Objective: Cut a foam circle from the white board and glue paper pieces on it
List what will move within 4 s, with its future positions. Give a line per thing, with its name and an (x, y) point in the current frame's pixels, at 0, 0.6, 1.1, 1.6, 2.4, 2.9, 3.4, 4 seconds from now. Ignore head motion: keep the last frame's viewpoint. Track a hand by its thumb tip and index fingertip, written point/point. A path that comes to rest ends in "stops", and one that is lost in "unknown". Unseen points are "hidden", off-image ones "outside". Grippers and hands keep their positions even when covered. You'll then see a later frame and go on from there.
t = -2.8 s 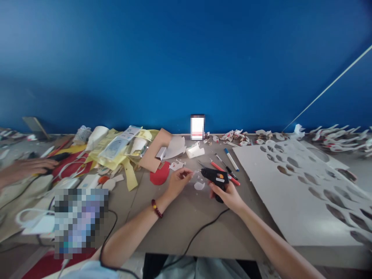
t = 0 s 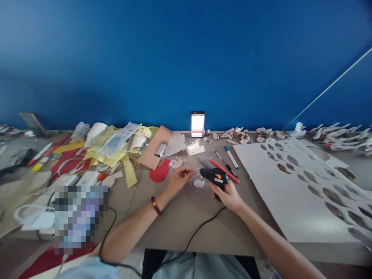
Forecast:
black hot glue gun: (216, 177) (216, 177) (216, 177) (215, 177) (228, 202) stops
small white paper piece: (196, 171) (196, 171) (196, 171) (196, 171) (196, 171) (198, 176) (199, 179) (207, 174)
left hand: (196, 172)/(193, 174) (196, 173)/(193, 173) (195, 172)/(193, 173) (196, 172)/(193, 173) (195, 172)/(194, 173) (200, 178)/(197, 179) (197, 181)/(196, 182) (200, 185)/(201, 179)
right hand: (209, 183)/(213, 195) (209, 183)/(213, 196) (209, 183)/(213, 196) (210, 182)/(213, 190) (233, 197)/(236, 212) (222, 190)/(222, 193) (200, 182)/(197, 179) (206, 177)/(205, 174)

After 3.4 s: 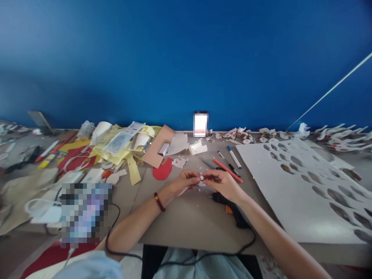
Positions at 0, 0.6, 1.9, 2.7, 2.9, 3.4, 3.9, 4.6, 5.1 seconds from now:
small white paper piece: (202, 177) (209, 173) (203, 176) (204, 177) (204, 177) (205, 177) hidden hidden hidden
left hand: (200, 179)/(199, 180) (203, 183)/(203, 177) (203, 181)/(202, 173) (204, 181)/(202, 175) (204, 181)/(202, 176) (204, 181)/(202, 175) (205, 182)/(205, 175) (205, 182)/(204, 181) (205, 182)/(204, 182)
right hand: (203, 180)/(200, 177) (209, 175)/(207, 172) (206, 180)/(202, 179) (206, 180)/(203, 181) (205, 181)/(202, 180) (208, 177)/(206, 174) (206, 179)/(205, 179) stops

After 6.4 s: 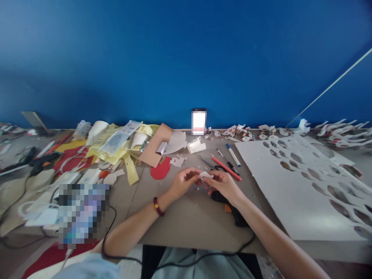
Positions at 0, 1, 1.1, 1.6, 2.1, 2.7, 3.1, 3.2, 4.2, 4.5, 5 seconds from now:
left hand: (201, 176)/(202, 174) (203, 178)/(202, 176) (203, 178)/(202, 176) (203, 178)/(202, 176) (203, 178)/(202, 175) (199, 174)/(199, 171) (202, 178)/(202, 175) (202, 178)/(202, 175) (202, 179)/(202, 176) (202, 178)/(202, 175) (195, 171)/(196, 169)
right hand: (204, 178)/(203, 179) (204, 178)/(203, 179) (203, 179)/(203, 179) (203, 179)/(204, 180) (204, 179)/(204, 180) (206, 176)/(203, 175) (203, 179)/(202, 178) (203, 179)/(202, 178) (203, 179)/(202, 178) (204, 179)/(202, 178) (208, 172)/(206, 170)

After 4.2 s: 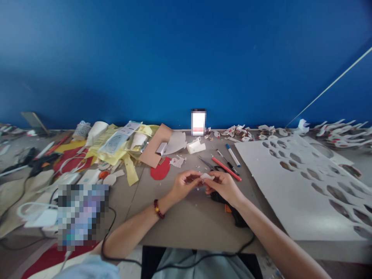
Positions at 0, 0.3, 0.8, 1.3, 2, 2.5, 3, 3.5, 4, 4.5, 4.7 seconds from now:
small white paper piece: hidden hidden hidden hidden hidden hidden (204, 181) (203, 179) (203, 177) (199, 177) (198, 175)
left hand: (202, 179)/(202, 176) (201, 179)/(202, 176) (195, 171)/(196, 170) (189, 175)/(189, 175) (188, 174)/(189, 177) (195, 179)/(199, 178) (200, 185)/(203, 181) (203, 182)/(202, 184) (200, 179)/(200, 181) (201, 178)/(198, 181) (199, 176)/(196, 179)
right hand: (203, 180)/(202, 178) (203, 179)/(202, 178) (208, 173)/(206, 171) (208, 177)/(206, 177) (209, 176)/(206, 178) (205, 179)/(203, 178) (207, 181)/(207, 181) (206, 179)/(207, 180) (204, 178)/(206, 179) (209, 176)/(208, 175) (217, 176)/(213, 178)

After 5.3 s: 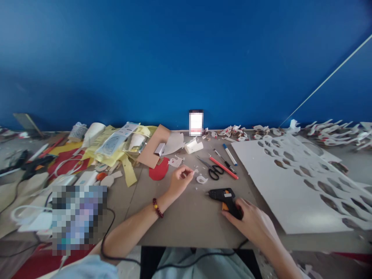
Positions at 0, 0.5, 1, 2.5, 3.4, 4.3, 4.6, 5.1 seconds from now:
black hot glue gun: (226, 198) (236, 195) (223, 171) (215, 176) (215, 175) (220, 201) (218, 203) (218, 203)
right hand: (226, 210)/(238, 214) (229, 209)/(229, 205) (213, 177)/(212, 178) (207, 185)/(211, 188) (208, 184)/(211, 189) (220, 202)/(226, 219) (220, 203)/(225, 221) (215, 187)/(217, 190)

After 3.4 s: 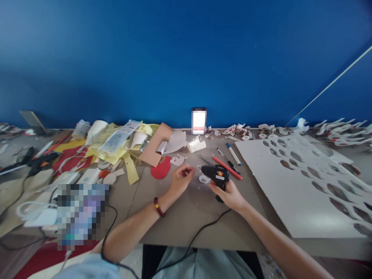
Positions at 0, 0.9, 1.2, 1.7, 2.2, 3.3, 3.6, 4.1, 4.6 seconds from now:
black hot glue gun: (218, 175) (222, 201) (220, 204) stops
small white paper piece: (198, 168) (194, 165) (195, 165) (196, 166) (195, 166) (202, 176) (204, 176) (204, 176) hidden
left hand: (197, 169)/(194, 173) (194, 167)/(191, 171) (194, 167)/(191, 171) (193, 168)/(192, 172) (192, 168)/(192, 172) (197, 178)/(200, 178) (197, 180)/(202, 178) (198, 180)/(203, 178) (201, 181)/(204, 174)
right hand: (210, 184)/(213, 189) (222, 202)/(229, 219) (222, 203)/(227, 221) (217, 187)/(219, 190) (204, 180)/(202, 177) (205, 179)/(204, 173) stops

